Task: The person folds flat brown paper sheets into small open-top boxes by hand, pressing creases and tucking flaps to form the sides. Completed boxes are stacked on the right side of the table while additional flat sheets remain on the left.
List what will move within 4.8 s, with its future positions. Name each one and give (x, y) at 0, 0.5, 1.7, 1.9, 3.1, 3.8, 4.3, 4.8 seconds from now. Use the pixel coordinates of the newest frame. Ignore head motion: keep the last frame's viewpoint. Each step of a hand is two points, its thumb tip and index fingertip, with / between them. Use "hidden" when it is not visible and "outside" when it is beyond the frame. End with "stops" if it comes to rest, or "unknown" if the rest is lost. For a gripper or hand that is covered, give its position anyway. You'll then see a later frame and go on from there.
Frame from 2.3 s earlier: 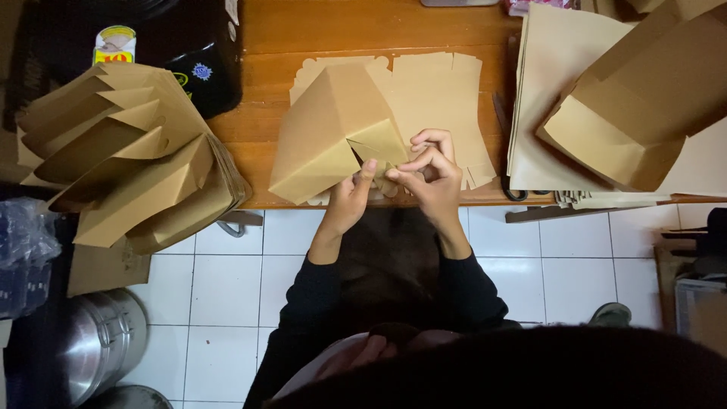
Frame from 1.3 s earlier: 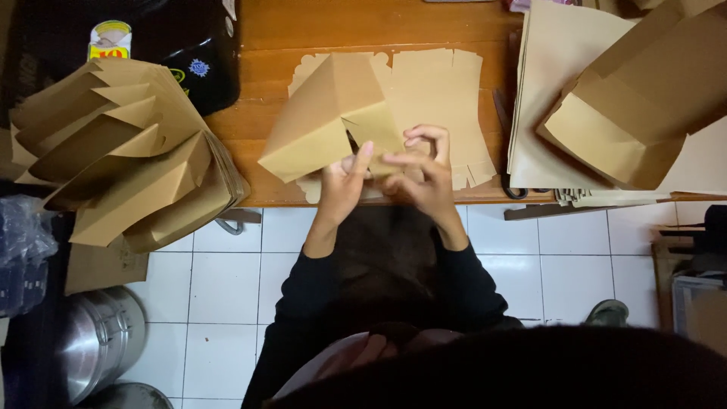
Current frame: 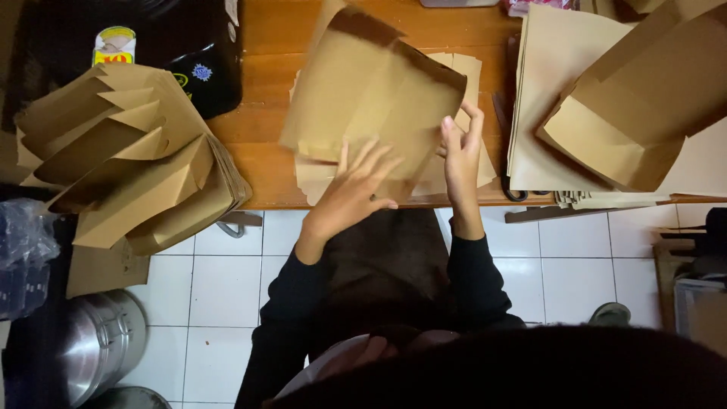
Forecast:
brown paper box with hinged lid: (375, 102) (329, 138) (344, 135) (346, 135) (349, 132) (351, 113) (365, 99) (367, 102)
left hand: (397, 209)/(405, 157) (390, 159)/(396, 151) (377, 156)/(376, 153) (382, 156)/(378, 154) (383, 159)/(388, 145) (363, 152)/(361, 139) stops
right hand: (450, 121)/(463, 103) (404, 155)/(407, 144) (394, 157)/(411, 140) (404, 153)/(429, 132) (394, 145)/(397, 142) (384, 178)/(392, 173) (391, 160)/(399, 165) (380, 165)/(423, 148)

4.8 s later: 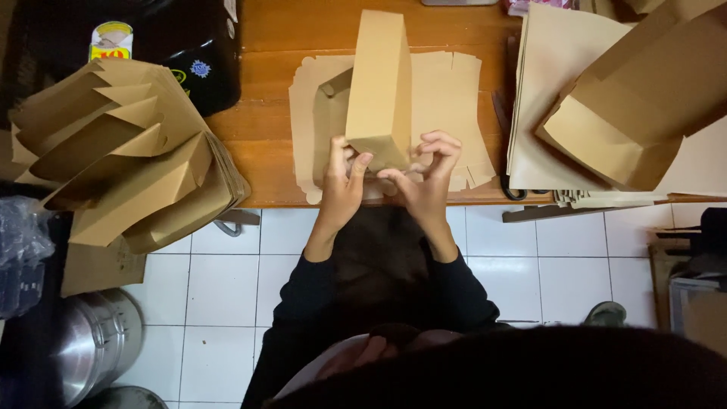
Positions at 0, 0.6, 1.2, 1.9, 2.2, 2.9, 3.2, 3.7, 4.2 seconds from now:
brown paper box with hinged lid: (369, 100) (367, 107) (394, 96) (393, 95) (384, 84) (378, 97) (379, 108) (386, 99) (397, 119)
left hand: (366, 154)/(363, 142) (388, 145)/(403, 130) (361, 155)/(320, 139) (332, 53)/(352, 19) (329, 34)/(329, 4) (310, 34)/(322, 25) (340, 46)/(331, 23) (347, 43)/(339, 47) (370, 49)/(375, 33)
right hand: (382, 163)/(425, 147) (399, 149)/(439, 122) (423, 155)/(470, 144) (447, 16)/outside (449, 32)/outside (440, 23)/(422, 7) (416, 48)/(416, 38) (425, 21)/outside (370, 81)/(370, 54)

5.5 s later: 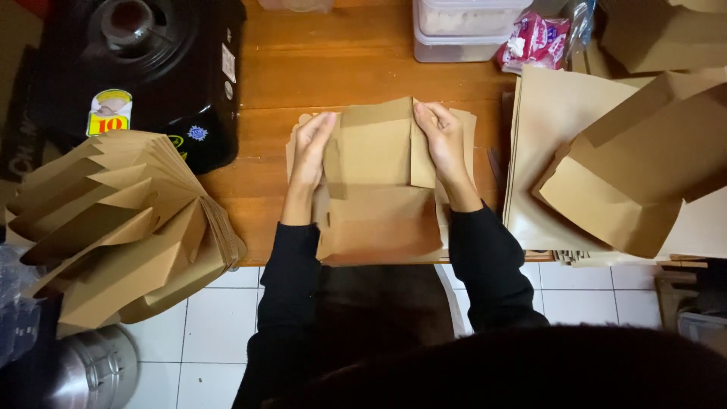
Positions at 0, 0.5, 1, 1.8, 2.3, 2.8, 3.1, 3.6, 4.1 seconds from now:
brown paper box with hinged lid: (377, 182) (374, 189) (372, 179) (365, 129) (375, 125) (374, 116) (375, 124) (375, 123) (625, 146)
left hand: (340, 111)/(347, 106) (341, 117)/(349, 119) (316, 114)/(328, 116) (307, 112)/(303, 102) (313, 106)/(318, 106) (316, 114)/(327, 109) (321, 115)/(335, 120) (321, 105)/(319, 102) (532, 156)/(558, 92)
right hand: (418, 105)/(412, 104) (417, 111)/(410, 115) (417, 109)/(410, 114) (423, 106)/(424, 99) (435, 101)/(434, 97) (433, 94)/(426, 92) (425, 100)/(415, 107) (414, 113)/(420, 91) (706, 195)/outside

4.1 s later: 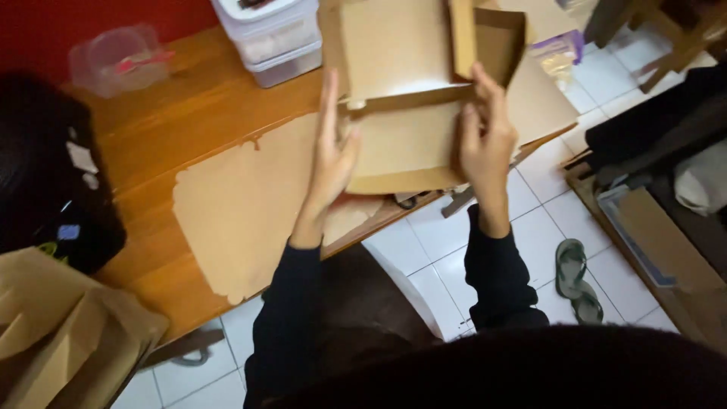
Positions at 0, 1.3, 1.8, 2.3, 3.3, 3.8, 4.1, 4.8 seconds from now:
brown paper box with hinged lid: (403, 97) (507, 87) (502, 93) (506, 83) (494, 100) (489, 115) (484, 114) (483, 116)
left hand: (355, 132)/(333, 76) (419, 104)/(442, 56) (415, 103)/(441, 55) (431, 87)/(433, 45) (420, 111)/(437, 72) (415, 119)/(415, 76) (418, 112)/(422, 90) (449, 130)/(423, 89)
right hand: (474, 109)/(476, 70) (534, 148)/(556, 87) (534, 137)/(553, 86) (544, 114)/(543, 104) (521, 160)/(549, 111) (512, 130)/(544, 116) (531, 119)/(546, 116) (533, 120)/(557, 95)

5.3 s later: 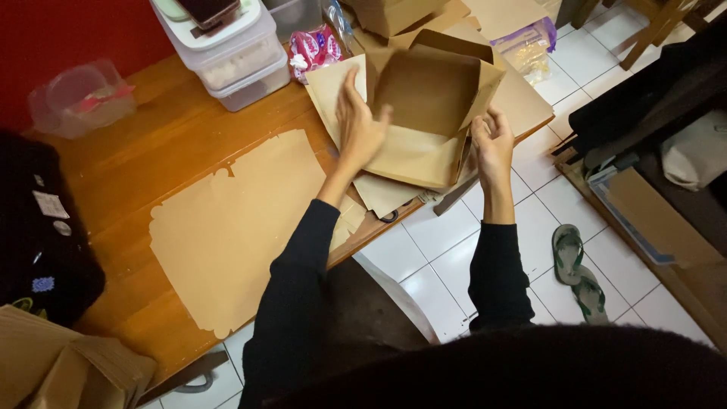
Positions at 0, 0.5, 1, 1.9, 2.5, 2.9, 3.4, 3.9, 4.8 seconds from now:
brown paper box with hinged lid: (426, 116) (433, 123) (427, 124) (440, 126) (426, 121) (414, 124) stops
flat die-cut brown paper sheet: (245, 223) (245, 223) (245, 223) (245, 223) (245, 223) (245, 223) (262, 221) (263, 222) (266, 227)
left hand: (387, 109)/(355, 67) (479, 83)/(476, 48) (437, 82)/(426, 69) (478, 94)/(468, 38) (376, 138)/(367, 117) (294, 259)/(275, 234) (251, 342)/(236, 322) (235, 324)/(237, 326) (257, 333)/(256, 333)
right hand: (476, 117)/(480, 103) (476, 118)/(480, 103) (470, 110)/(480, 105) (451, 130)/(473, 108) (431, 152)/(480, 122) (326, 250)/(317, 234) (304, 291)/(292, 270) (301, 294)/(287, 271) (268, 335)/(256, 316)

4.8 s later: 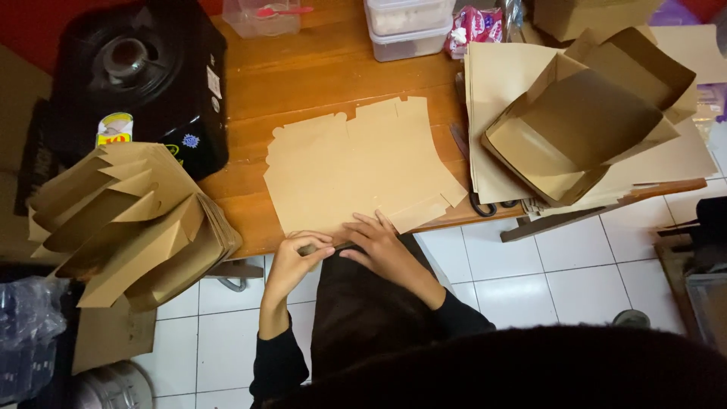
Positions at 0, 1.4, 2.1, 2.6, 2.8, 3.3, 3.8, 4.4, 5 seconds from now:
flat die-cut brown paper sheet: (358, 173) (349, 146) (346, 169) (365, 172) (365, 171) (365, 169) (356, 166) (368, 173) (364, 173)
left hand: (335, 250)/(333, 250) (296, 210)/(264, 181) (327, 218)/(333, 215) (354, 241)/(350, 236) (360, 253)/(348, 230) (347, 215)/(341, 200) (328, 244)/(315, 184) (304, 220)/(305, 218) (307, 183)/(301, 186)
right hand: (343, 256)/(339, 236) (379, 175)/(372, 175) (401, 217)/(393, 188) (389, 234)/(392, 226) (388, 229)/(388, 225) (382, 210)/(385, 200) (392, 207)/(400, 200) (410, 232)/(400, 201) (390, 169)/(405, 159)

